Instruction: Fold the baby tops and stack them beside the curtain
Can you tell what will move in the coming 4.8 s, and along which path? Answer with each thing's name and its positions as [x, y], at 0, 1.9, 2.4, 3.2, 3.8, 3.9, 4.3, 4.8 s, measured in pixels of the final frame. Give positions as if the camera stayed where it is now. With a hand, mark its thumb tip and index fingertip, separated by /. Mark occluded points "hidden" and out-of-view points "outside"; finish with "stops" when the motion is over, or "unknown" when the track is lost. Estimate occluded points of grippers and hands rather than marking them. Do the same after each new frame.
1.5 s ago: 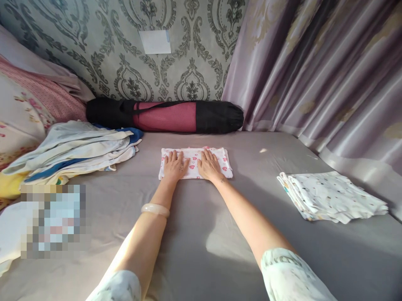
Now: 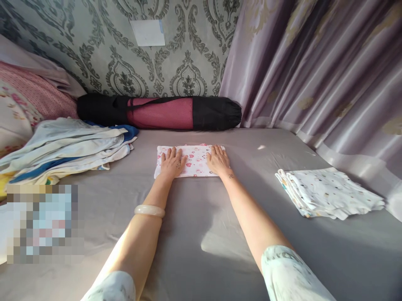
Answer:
left hand: [185, 157]/[180, 150] [164, 148]/[167, 146] [152, 149]/[153, 147] [141, 150]/[143, 148] [144, 148]/[147, 146] [145, 148]/[148, 146] [167, 150]/[171, 146] [177, 157]/[180, 150]
right hand: [208, 153]/[212, 146] [171, 156]/[175, 148] [166, 156]/[170, 147] [154, 157]/[157, 148] [156, 166]/[159, 156] [155, 166]/[158, 156] unknown

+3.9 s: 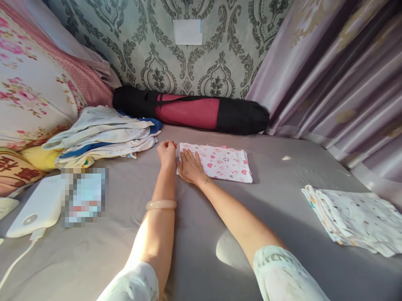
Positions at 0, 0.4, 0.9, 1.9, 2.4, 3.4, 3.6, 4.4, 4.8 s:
left hand: [171, 143]/[173, 142] [191, 148]/[195, 145] [199, 156]/[201, 149] [204, 153]/[199, 147] [201, 152]/[196, 146] [194, 148]/[195, 150] [193, 150]/[195, 149] unknown

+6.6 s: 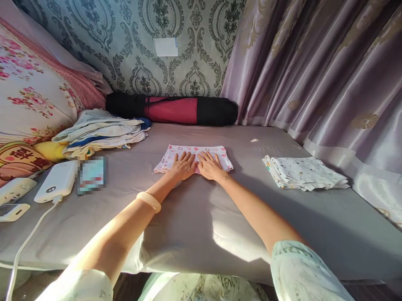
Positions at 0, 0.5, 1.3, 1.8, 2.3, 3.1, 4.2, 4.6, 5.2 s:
left hand: [196, 163]/[195, 156] [196, 157]/[195, 156] [195, 153]/[193, 149] [191, 154]/[189, 148] [188, 154]/[186, 149] [185, 158]/[181, 151] [194, 164]/[191, 155] [181, 159]/[178, 154] [177, 158]/[178, 156]
right hand: [200, 162]/[198, 154] [201, 156]/[199, 156] [202, 154]/[200, 148] [204, 154]/[203, 148] [207, 155]/[206, 149] [213, 156]/[214, 150] [204, 159]/[203, 154] [213, 153]/[216, 148] [196, 155]/[198, 149]

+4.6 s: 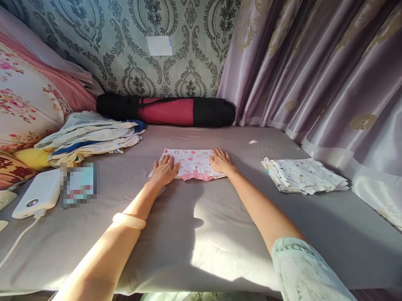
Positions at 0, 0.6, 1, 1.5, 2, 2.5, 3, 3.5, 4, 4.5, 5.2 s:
left hand: [178, 163]/[174, 158] [172, 163]/[174, 160] [167, 163]/[170, 158] [165, 163]/[167, 159] [160, 163]/[163, 158] [156, 164]/[160, 157] [154, 161]/[156, 155] [156, 163]/[160, 155] [178, 166]/[177, 159] stops
right hand: [211, 156]/[213, 151] [193, 159]/[195, 152] [186, 159]/[188, 152] [181, 160]/[184, 153] [174, 158]/[177, 153] [166, 159]/[169, 153] [161, 159]/[163, 151] [165, 152]/[165, 148] [182, 160]/[183, 154] [196, 159]/[197, 152] [207, 157]/[206, 151]

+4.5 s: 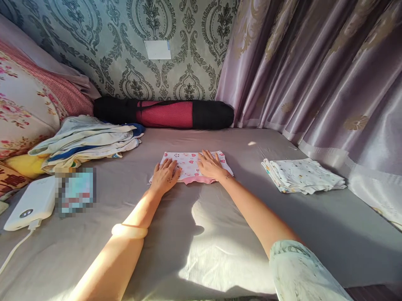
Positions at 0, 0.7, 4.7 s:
white baby top with pink print: [192, 166] [192, 166] [310, 166]
left hand: [180, 169]/[178, 162] [179, 170]/[177, 162] [268, 158]/[263, 160]
right hand: [197, 162]/[197, 155] [208, 160]/[207, 154] [328, 159]/[336, 155]

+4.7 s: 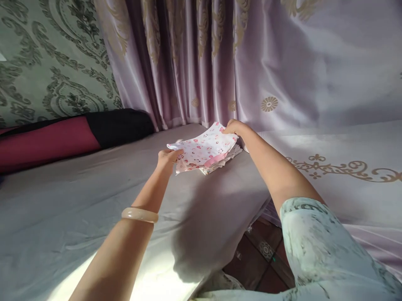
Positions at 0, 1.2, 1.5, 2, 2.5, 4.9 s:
white baby top with pink print: [203, 148] [210, 156] stops
left hand: [182, 151]/[179, 154] [200, 158]/[191, 157] [202, 156]/[199, 150] [209, 161]/[205, 154] [180, 174]/[175, 165] unknown
right hand: [222, 136]/[226, 130] [233, 139]/[233, 136] [226, 139]/[226, 138] [225, 141]/[225, 139] [199, 152]/[196, 150] [104, 208]/[103, 208]

